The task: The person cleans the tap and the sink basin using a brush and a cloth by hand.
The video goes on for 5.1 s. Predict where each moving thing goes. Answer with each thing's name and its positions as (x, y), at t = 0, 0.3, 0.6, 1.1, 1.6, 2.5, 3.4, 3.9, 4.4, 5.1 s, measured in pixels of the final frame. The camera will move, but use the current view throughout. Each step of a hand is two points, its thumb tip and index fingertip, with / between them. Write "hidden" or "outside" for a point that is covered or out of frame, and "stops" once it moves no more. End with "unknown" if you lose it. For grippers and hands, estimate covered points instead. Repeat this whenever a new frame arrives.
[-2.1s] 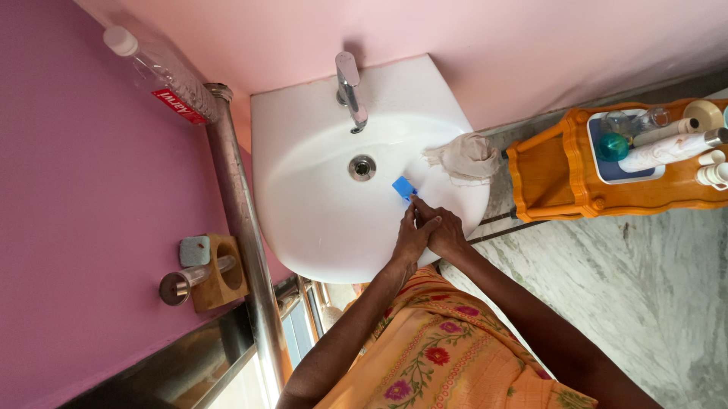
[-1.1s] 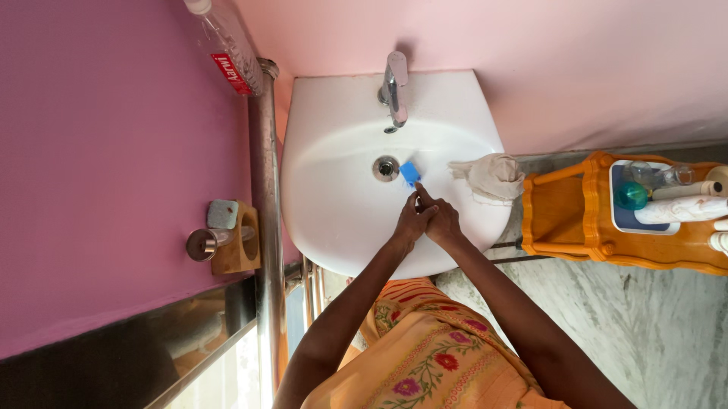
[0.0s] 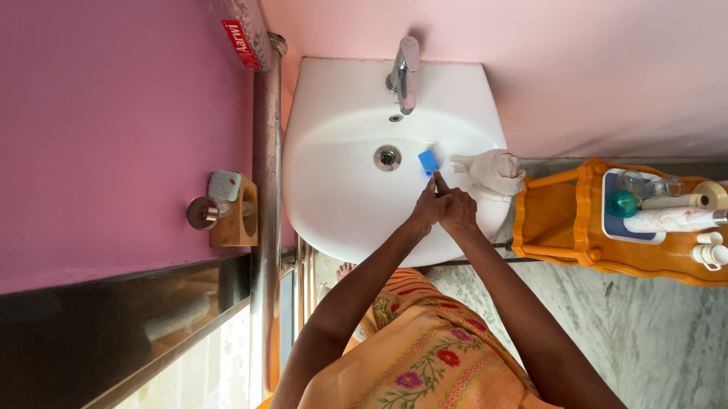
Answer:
blue scrub brush: (435, 174) (422, 198) (412, 184) (417, 189) (402, 191) (386, 200) (404, 215) (412, 213) (406, 213) (454, 218)
left hand: (452, 197)/(433, 177) (451, 220)/(426, 197) (438, 202)/(416, 182) (442, 207)/(424, 188) (424, 215)/(409, 193) (409, 219)/(388, 197) (429, 242)/(401, 214) (438, 241)/(409, 214) (438, 237)/(412, 203) (493, 262)/(470, 221)
right hand: (437, 201)/(436, 171) (426, 218)/(427, 191) (419, 205)/(417, 177) (424, 209)/(422, 183) (410, 215)/(406, 185) (391, 215)/(390, 190) (416, 239)/(407, 210) (414, 238)/(414, 217) (409, 232)/(410, 213) (461, 242)/(462, 228)

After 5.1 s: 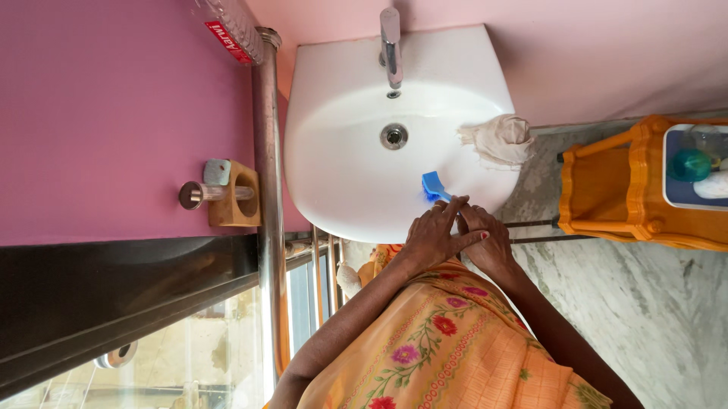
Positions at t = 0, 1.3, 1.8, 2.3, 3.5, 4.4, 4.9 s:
blue scrub brush: (447, 197) (432, 155) (412, 83) (427, 96) (426, 73) (423, 88) (422, 91)
left hand: (485, 238)/(464, 198) (454, 194)/(431, 160) (444, 115)/(409, 90) (458, 135)/(427, 105) (463, 142)/(435, 103) (466, 121)/(435, 89) (447, 126)/(437, 105)
right hand: (459, 222)/(460, 207) (448, 184)/(443, 152) (410, 123)/(423, 80) (434, 135)/(438, 96) (416, 102)/(431, 69) (429, 97)/(428, 102) (427, 103)/(415, 104)

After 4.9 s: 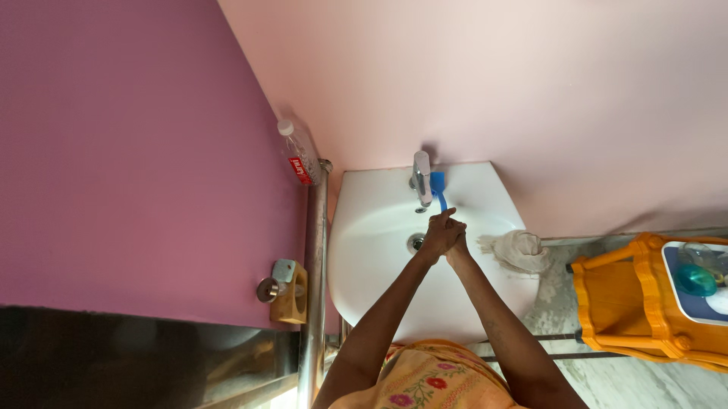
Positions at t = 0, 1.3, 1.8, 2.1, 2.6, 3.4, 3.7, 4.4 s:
blue scrub brush: (441, 199) (435, 197) (437, 202) (451, 197) (446, 206) (453, 188) (446, 182) (448, 200)
left hand: (465, 227)/(455, 210) (455, 228)/(455, 221) (459, 233)/(449, 219) (440, 252)/(429, 238) (417, 270)/(418, 264) (412, 269)/(417, 265) (411, 270)/(416, 266) (460, 261)/(452, 241)
right hand: (446, 208)/(436, 209) (442, 205)/(435, 205) (444, 214)/(436, 224) (455, 210)/(455, 229) (455, 221)/(457, 241) (455, 201)/(456, 220) (450, 193)/(452, 212) (455, 213)/(452, 233)

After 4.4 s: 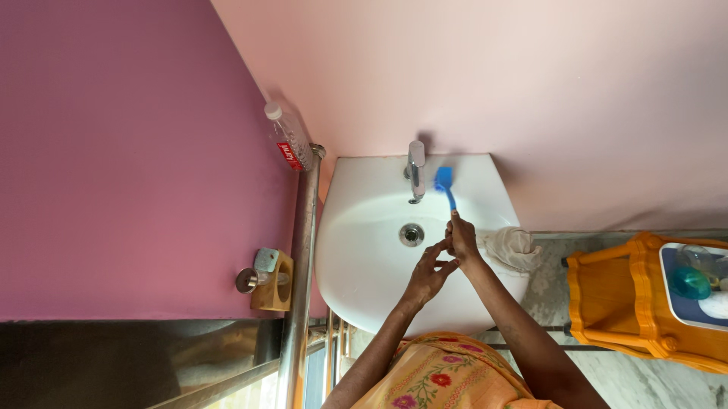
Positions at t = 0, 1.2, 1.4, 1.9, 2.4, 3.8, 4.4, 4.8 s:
blue scrub brush: (449, 195) (453, 196) (459, 203) (457, 194) (457, 190) (483, 194) (498, 204) (509, 237)
left hand: (459, 261)/(451, 239) (480, 258)/(455, 217) (478, 259)/(456, 221) (470, 247)/(455, 216) (472, 241)/(461, 218) (493, 245)/(481, 222) (513, 254)/(496, 235) (530, 294)/(512, 268)
right hand: (456, 210)/(451, 230) (451, 221)/(459, 199) (454, 224)/(461, 202) (454, 223)/(465, 196) (455, 230)/(467, 191) (477, 232)/(492, 197) (485, 245)/(508, 209) (499, 274)/(523, 241)

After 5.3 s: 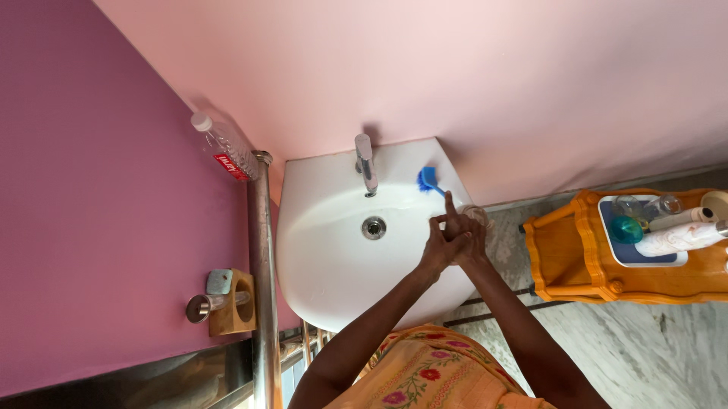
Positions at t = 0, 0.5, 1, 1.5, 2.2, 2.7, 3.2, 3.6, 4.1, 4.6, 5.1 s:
blue scrub brush: (440, 191) (397, 172) (395, 168) (406, 178) (389, 145) (382, 151) (391, 175) (390, 173) stops
left hand: (469, 234)/(447, 218) (427, 206)/(405, 200) (418, 199)/(399, 195) (437, 221)/(413, 207) (420, 187)/(397, 174) (419, 189)/(393, 174) (430, 209)/(405, 198) (424, 207)/(401, 198) (421, 197)/(401, 189) stops
right hand: (443, 231)/(455, 193) (402, 212)/(407, 178) (395, 203)/(398, 173) (403, 217)/(417, 179) (398, 184)/(403, 154) (391, 188)/(394, 156) (403, 208)/(401, 169) (402, 207)/(398, 170) (400, 211)/(403, 172) (397, 204)/(402, 169) (399, 213)/(402, 181)

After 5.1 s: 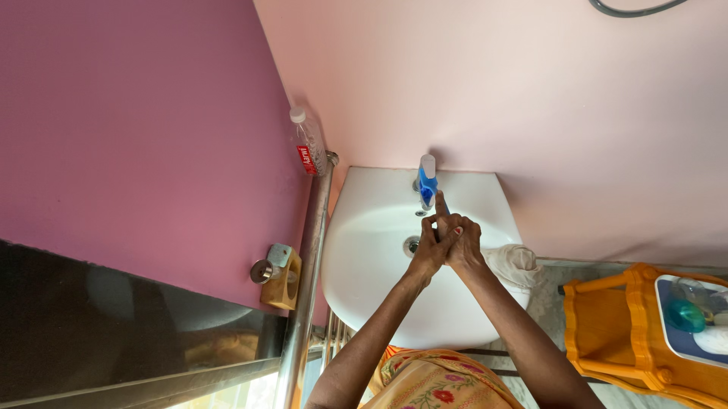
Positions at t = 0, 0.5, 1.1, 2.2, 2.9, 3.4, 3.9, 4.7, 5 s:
left hand: (460, 229)/(443, 219) (457, 231)/(440, 222) (459, 231)/(442, 221) (454, 229)/(433, 215) (402, 253)/(408, 253) (410, 261)/(415, 259) (421, 253)/(424, 249) (458, 228)/(440, 194) (434, 214)/(439, 183)
right hand: (435, 239)/(445, 209) (433, 245)/(444, 196) (438, 249)/(449, 203) (423, 238)/(439, 194) (473, 257)/(473, 253) (456, 263)/(451, 270) (457, 252)/(457, 258) (453, 224)/(479, 190) (485, 212)/(480, 176)

